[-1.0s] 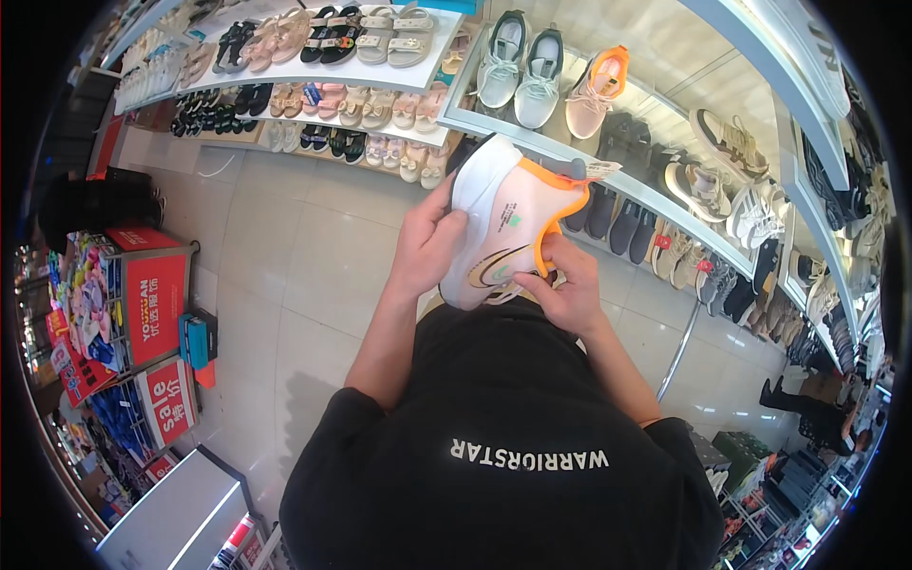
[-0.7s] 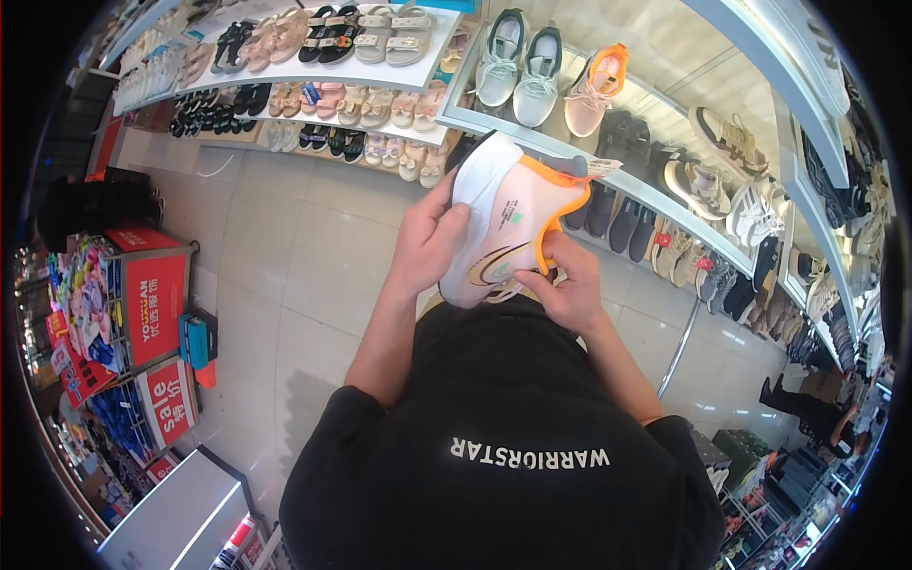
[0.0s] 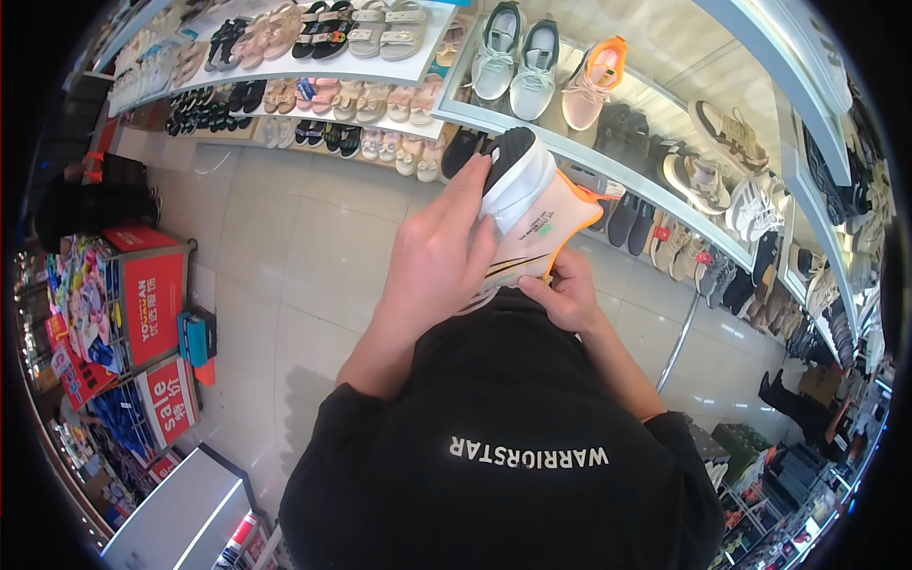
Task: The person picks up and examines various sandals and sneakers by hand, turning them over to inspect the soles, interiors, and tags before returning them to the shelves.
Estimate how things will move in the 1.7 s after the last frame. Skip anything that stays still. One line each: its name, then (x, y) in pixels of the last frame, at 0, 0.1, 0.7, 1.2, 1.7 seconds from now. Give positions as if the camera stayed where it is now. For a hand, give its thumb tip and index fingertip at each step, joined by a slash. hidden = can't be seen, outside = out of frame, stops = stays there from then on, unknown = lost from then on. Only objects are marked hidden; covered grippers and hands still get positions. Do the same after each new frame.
pale pink sneaker with orange collar: (524, 221) (529, 220) (492, 235) (496, 191) (565, 187)
left hand: (481, 214)/(483, 158) (490, 223)/(482, 162) (403, 174)/(462, 163) (433, 145)/(473, 143) (551, 173)/(532, 171)
right hand: (519, 281)/(514, 260) (518, 281)/(515, 259) (455, 316)/(440, 295) (489, 257)/(493, 217) (568, 209)/(581, 194)

